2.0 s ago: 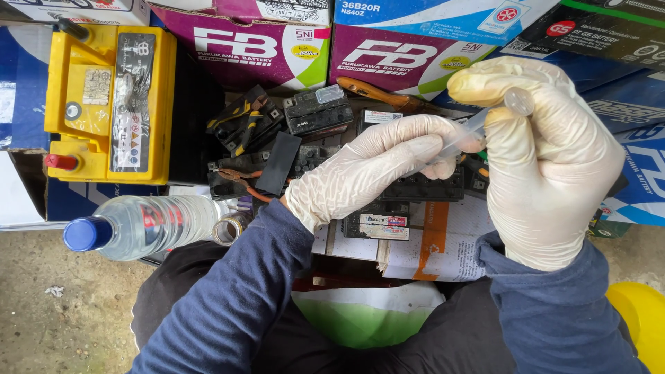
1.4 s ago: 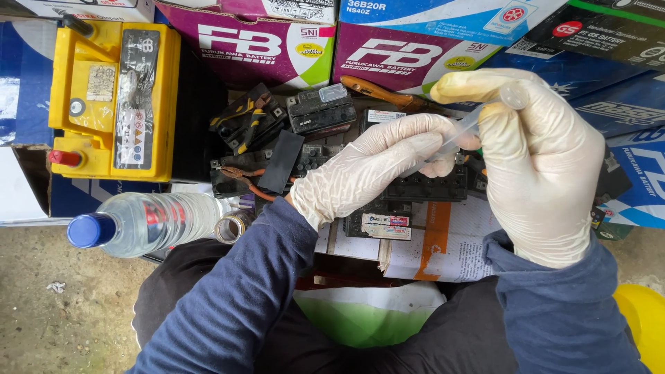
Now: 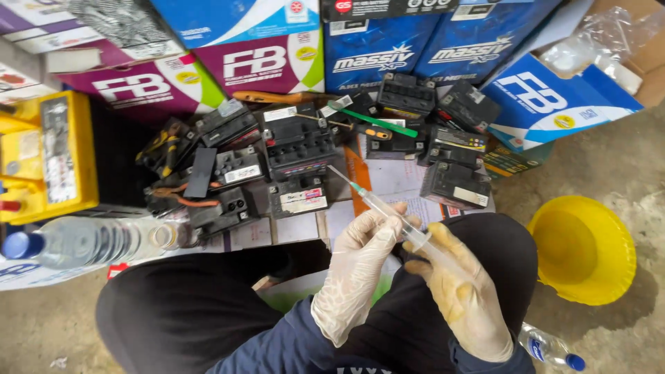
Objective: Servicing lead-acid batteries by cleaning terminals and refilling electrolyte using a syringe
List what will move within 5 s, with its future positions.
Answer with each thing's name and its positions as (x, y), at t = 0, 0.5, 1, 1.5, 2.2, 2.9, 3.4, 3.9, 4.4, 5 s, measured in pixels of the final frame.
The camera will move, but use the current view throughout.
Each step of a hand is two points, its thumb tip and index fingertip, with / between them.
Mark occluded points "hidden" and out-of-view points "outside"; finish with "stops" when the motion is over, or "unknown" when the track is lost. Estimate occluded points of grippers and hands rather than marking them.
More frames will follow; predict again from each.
clear plastic syringe with needle: (412, 233) (542, 270) (593, 297) (576, 276) (579, 265) (628, 254) (508, 181) (257, 96) (255, 86) (253, 100)
left hand: (396, 222)/(405, 221) (542, 240)/(552, 249) (604, 266)/(568, 256) (614, 256)/(575, 257) (610, 244)/(582, 239) (629, 264)/(632, 243) (482, 205)/(499, 153) (258, 120)/(280, 112) (252, 101)/(273, 99) (255, 117)/(276, 103)
right hand: (467, 285)/(433, 225) (579, 366)/(540, 256) (636, 317)/(623, 280) (566, 278)/(578, 267) (561, 260)/(569, 256) (588, 259)/(606, 250) (511, 196)/(514, 156) (260, 82)/(237, 60) (255, 63)/(243, 66) (250, 80)/(242, 82)

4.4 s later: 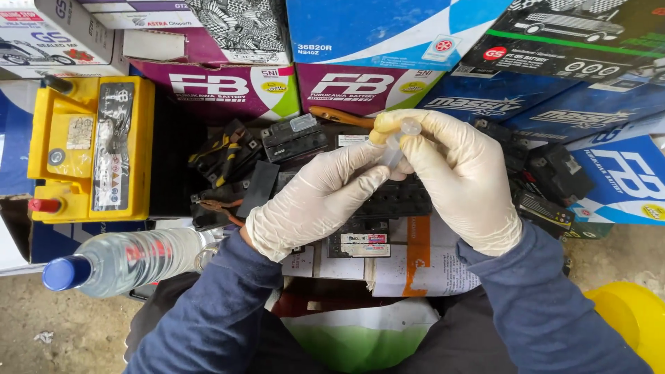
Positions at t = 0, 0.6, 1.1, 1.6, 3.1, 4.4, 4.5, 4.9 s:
clear plastic syringe with needle: (393, 153) (378, 161) (369, 174) (376, 176) (365, 165) (372, 159) stops
left hand: (388, 172)/(408, 169) (374, 180)/(397, 164) (367, 193)/(389, 170) (371, 191)/(392, 174) (372, 183)/(386, 171) (375, 183)/(390, 161) (375, 182)/(390, 162) (374, 185)/(384, 172)
right hand: (406, 130)/(382, 123) (389, 143)/(371, 138) (371, 166)/(361, 158) (386, 159)/(370, 154) (376, 138)/(362, 133) (383, 128)/(374, 122) (384, 129)/(372, 125) (381, 133)/(369, 135)

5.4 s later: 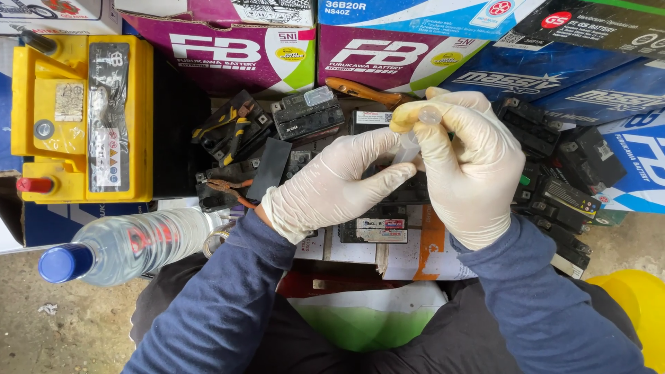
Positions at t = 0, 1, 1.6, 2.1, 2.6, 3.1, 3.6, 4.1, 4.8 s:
clear plastic syringe with needle: (408, 146) (415, 142) (420, 139) (418, 136) (423, 136) (419, 133) (425, 134) (422, 134) (426, 139)
left hand: (410, 171)/(424, 160) (418, 133)/(414, 168) (418, 137)/(409, 175) (415, 137)/(413, 166) (417, 141)/(439, 150) (418, 141)/(427, 161) (418, 142)/(433, 150) (416, 143)/(429, 153) (420, 145)/(425, 164)
right hand: (425, 114)/(409, 112) (434, 112)/(415, 102) (436, 107)/(423, 101) (433, 105)/(418, 100) (437, 108)/(418, 97) (437, 108)/(417, 101) (446, 98)/(426, 94) (443, 98)/(424, 93) (448, 110)/(426, 101)

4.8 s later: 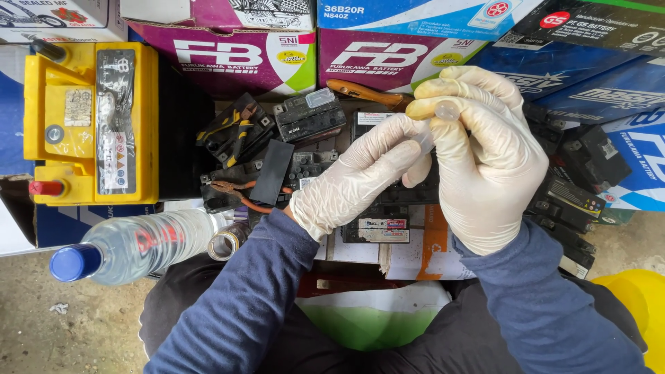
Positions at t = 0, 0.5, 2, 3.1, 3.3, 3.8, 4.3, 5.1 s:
clear plastic syringe with needle: (423, 140) (430, 138) (442, 133) (444, 133) (443, 134) (444, 133) (442, 133) (391, 130)
left hand: (417, 146)/(423, 165) (418, 148)/(444, 144) (423, 150)/(452, 149) (423, 151)/(450, 146) (424, 150)/(450, 147) (424, 148)/(451, 147) (424, 150)/(449, 148) (390, 144)/(421, 125)
right hand: (443, 112)/(423, 103) (457, 94)/(434, 90) (484, 69)/(457, 62) (483, 72)/(453, 71) (484, 71)/(456, 68) (487, 71)/(453, 68) (484, 79)/(451, 74) (561, 226)/(555, 157)

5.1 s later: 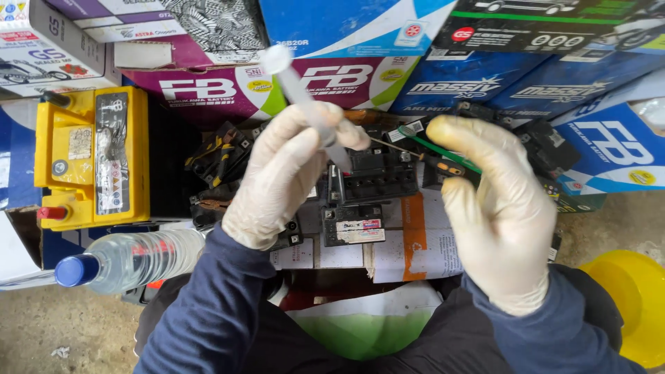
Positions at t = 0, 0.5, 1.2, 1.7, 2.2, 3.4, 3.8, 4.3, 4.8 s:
clear plastic syringe with needle: (318, 124) (352, 279) (306, 349) (260, 355) (252, 346) (240, 323) (240, 322) (235, 318) (230, 315)
left hand: (318, 134)/(341, 118) (357, 269)/(369, 277) (297, 337)/(298, 325) (228, 310)/(266, 275) (230, 305)/(248, 279) (220, 296)/(247, 265) (221, 293)/(249, 264) (221, 291)/(246, 264) (217, 293)/(239, 265)
right hand: (448, 179)/(444, 131) outside/(408, 238) outside/(293, 310) outside/(242, 334) outside/(235, 322) outside/(226, 313) outside/(227, 312) outside/(220, 313) outside/(207, 313)

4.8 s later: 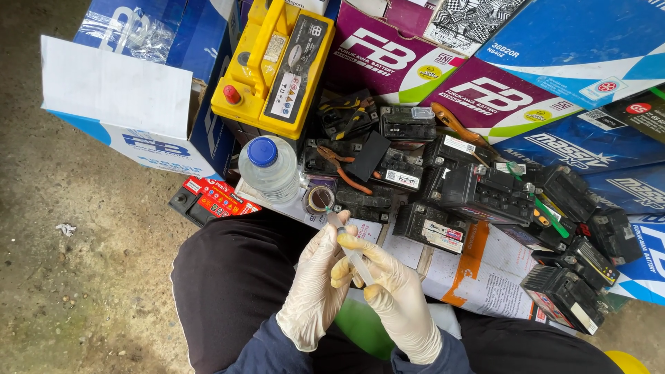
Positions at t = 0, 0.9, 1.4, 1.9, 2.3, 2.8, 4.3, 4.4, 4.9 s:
clear plastic syringe with needle: (351, 251) (354, 245) (353, 242) (349, 237) (371, 237) (564, 199) (558, 161) (556, 160) (537, 160)
left hand: (330, 229)/(346, 214) (332, 228)/(348, 216) (332, 228)/(348, 217) (332, 227)/(349, 215) (354, 219)/(377, 218) (501, 212)/(515, 224) (541, 175)/(548, 163) (540, 175)/(548, 162) (525, 177)/(534, 164)
right hand: (373, 290)/(340, 240) (369, 271)/(341, 237) (366, 267)/(340, 238) (365, 249)/(345, 241) (368, 266)/(376, 218) (563, 203)/(581, 180) (585, 154)/(572, 131) (581, 154)/(564, 136) (562, 153)/(540, 139)

